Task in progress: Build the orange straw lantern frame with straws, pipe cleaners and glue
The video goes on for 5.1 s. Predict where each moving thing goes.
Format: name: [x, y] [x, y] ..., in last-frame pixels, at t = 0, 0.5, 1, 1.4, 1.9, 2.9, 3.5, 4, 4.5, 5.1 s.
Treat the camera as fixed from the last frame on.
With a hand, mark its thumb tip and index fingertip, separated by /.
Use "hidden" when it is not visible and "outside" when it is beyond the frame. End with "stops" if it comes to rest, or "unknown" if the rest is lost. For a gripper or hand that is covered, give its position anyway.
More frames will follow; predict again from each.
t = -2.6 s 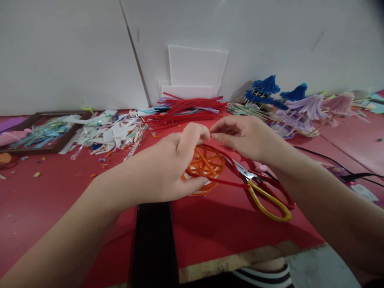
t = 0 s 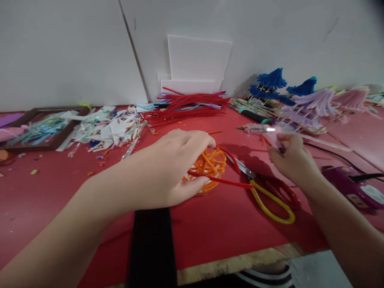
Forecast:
pink hot glue gun: [268, 133] [301, 123] [296, 185] [278, 191] [281, 193] [296, 187] [251, 143] [247, 145] stops
left hand: [205, 178]/[210, 158] [206, 177]/[213, 151] [206, 180]/[212, 150] [206, 180]/[213, 154] [207, 179]/[212, 152] [205, 178]/[214, 150] [206, 178]/[206, 161] [210, 176]/[210, 173] stops
right hand: [267, 147]/[280, 142] [261, 151]/[267, 147] [269, 186]/[257, 174] [272, 189]/[254, 180] [276, 184]/[262, 180] [284, 186]/[279, 179] [250, 149]/[261, 158] [256, 149]/[258, 148] [240, 182]/[232, 187] [227, 170]/[223, 174]

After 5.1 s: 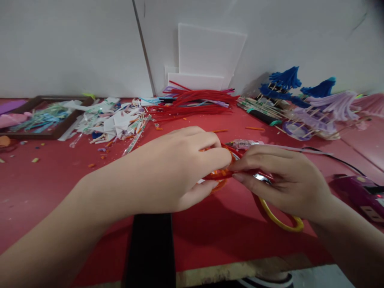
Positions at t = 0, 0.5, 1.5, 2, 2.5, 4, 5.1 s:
orange straw lantern frame: [212, 169] [208, 166] [201, 166] [203, 164] [203, 165] [199, 164] [199, 161]
red pipe cleaner: [235, 155] [234, 155] [226, 157] [227, 157] [227, 159] [219, 155] [218, 152]
left hand: [216, 177]/[220, 175] [208, 192]/[225, 146] [198, 186]/[206, 177] [200, 186]/[210, 180] [204, 185]/[208, 182] [199, 185]/[203, 177] [202, 180]/[202, 181]
right hand: [236, 171]/[231, 175] [228, 177]/[221, 179] [219, 187]/[213, 187] [223, 185]/[217, 187] [232, 188]/[223, 183] [226, 171]/[217, 175] [226, 179]/[215, 173]

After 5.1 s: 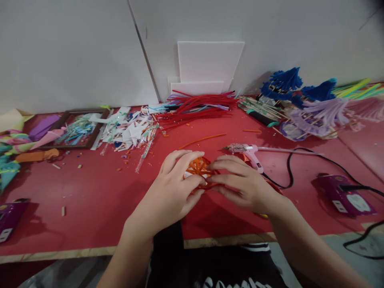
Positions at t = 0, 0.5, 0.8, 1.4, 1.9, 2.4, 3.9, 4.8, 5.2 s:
red pipe cleaner: [211, 166] [219, 173] [220, 174] [219, 174] [220, 175] stops
pink hot glue gun: [249, 151] [249, 151] [265, 150] [260, 193] [256, 197] [258, 196] [266, 161] [245, 152] [245, 152]
right hand: [216, 186]/[208, 181] [252, 164]/[254, 163] [255, 160]/[257, 158] [251, 193]/[248, 197] [249, 194]/[248, 197] [252, 196]/[250, 196] [258, 173]/[262, 177] [228, 191]/[226, 189] [224, 185]/[221, 185]

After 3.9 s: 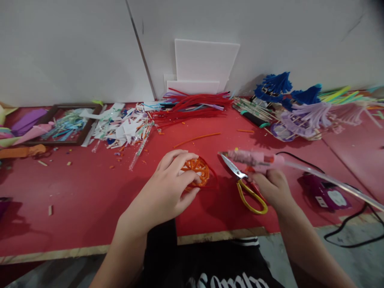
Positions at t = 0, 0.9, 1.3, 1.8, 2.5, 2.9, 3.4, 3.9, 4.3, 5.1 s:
red pipe cleaner: [214, 173] [215, 174] [213, 174] [207, 166] stops
pink hot glue gun: [257, 159] [237, 151] stops
left hand: [194, 184]/[196, 185] [197, 187]/[197, 186] [197, 187]/[197, 187] [195, 187]/[196, 187] [189, 188]/[192, 186] [189, 188]/[192, 186] [201, 192]/[199, 178] [195, 187]/[196, 179] [192, 188]/[193, 184] [192, 188]/[193, 187]
right hand: [249, 171]/[252, 175] [221, 187]/[219, 186] [217, 182]/[214, 182] [212, 177]/[204, 173] [210, 184]/[204, 178] [209, 184]/[205, 179] [205, 187]/[206, 183] [203, 186]/[203, 185] stops

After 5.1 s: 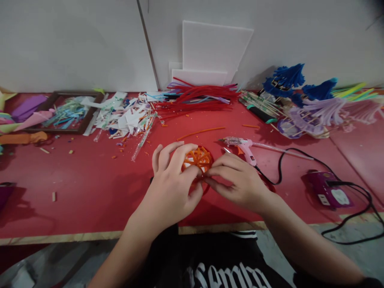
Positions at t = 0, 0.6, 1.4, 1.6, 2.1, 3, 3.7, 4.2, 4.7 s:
red pipe cleaner: [212, 161] [213, 165] stops
pink hot glue gun: [244, 146] [244, 146] [244, 146] [244, 146] [244, 146] [244, 146] [257, 148] [255, 188] [250, 190]
right hand: [208, 178]/[205, 178] [219, 161]/[219, 168] [212, 162]/[219, 172] [211, 164]/[217, 171] [210, 164]/[217, 173] [256, 153]/[258, 161] [250, 163]/[251, 157] [247, 193]/[243, 184] [248, 195]/[241, 188]

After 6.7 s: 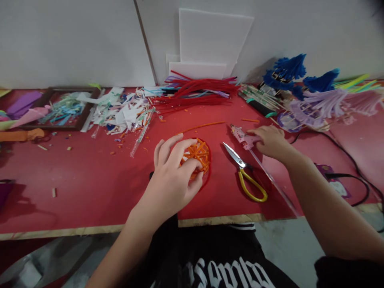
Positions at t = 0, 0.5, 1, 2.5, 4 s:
left hand: [197, 170]/[198, 170] [203, 165]/[202, 167] [202, 166]/[202, 166] [208, 166]/[205, 167] [204, 172]/[205, 168]
right hand: [257, 140]/[249, 135] [215, 165]/[214, 170] [211, 167]/[210, 173] [211, 164]/[212, 166] [206, 168]/[203, 168]

